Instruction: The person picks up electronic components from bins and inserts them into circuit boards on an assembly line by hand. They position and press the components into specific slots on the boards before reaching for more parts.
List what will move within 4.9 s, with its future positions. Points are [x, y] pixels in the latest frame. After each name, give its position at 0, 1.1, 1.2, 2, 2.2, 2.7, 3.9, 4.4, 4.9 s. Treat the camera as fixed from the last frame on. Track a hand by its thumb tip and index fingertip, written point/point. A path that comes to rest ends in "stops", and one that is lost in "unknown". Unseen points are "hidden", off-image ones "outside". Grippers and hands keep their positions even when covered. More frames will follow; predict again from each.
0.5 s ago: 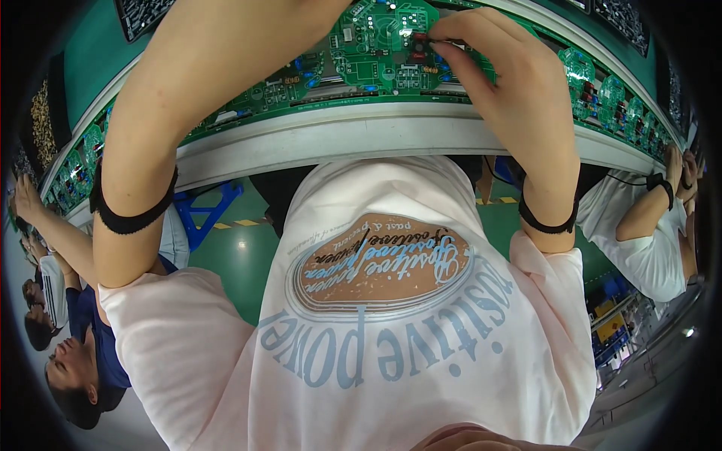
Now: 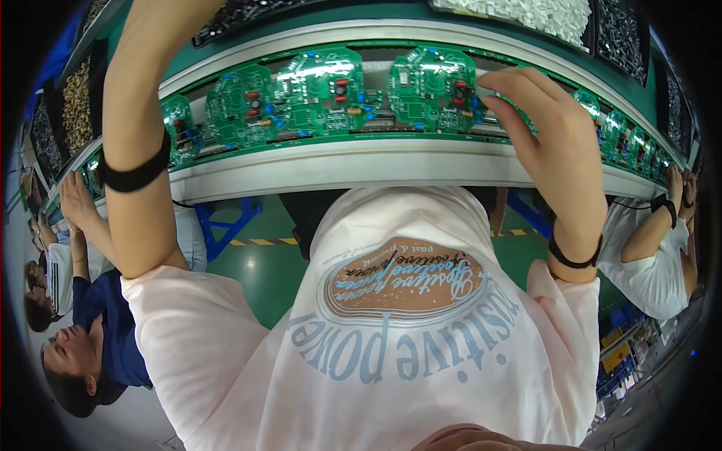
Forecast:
left hand: outside outside outside [296, 56]/[301, 45] [273, 43]/[297, 32] [272, 52]/[301, 37] [331, 57]/[331, 51] [308, 52]/[311, 45] [312, 48]/[316, 39]
right hand: [497, 98]/[491, 80] outside outside [432, 51]/[422, 38] [429, 50]/[419, 36] [424, 51]/[416, 39] unknown

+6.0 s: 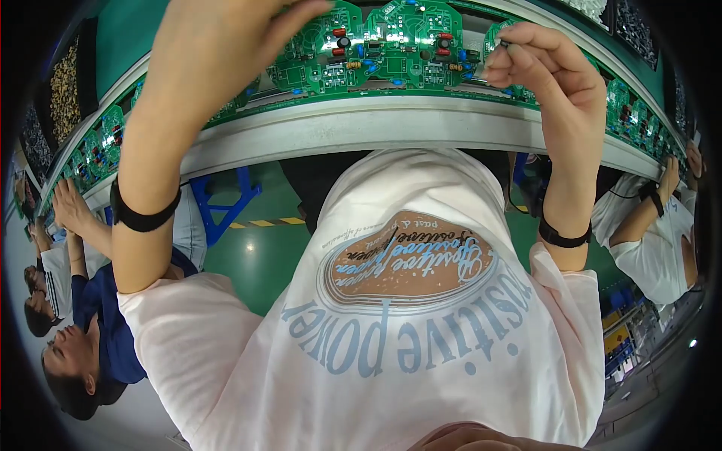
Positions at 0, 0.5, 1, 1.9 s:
small dark component with wire leads: [503, 44] [436, 85] [431, 85] hidden
right hand: [521, 57]/[500, 35] [458, 84]/[450, 69] [448, 88]/[443, 76] [455, 97]/[450, 87]

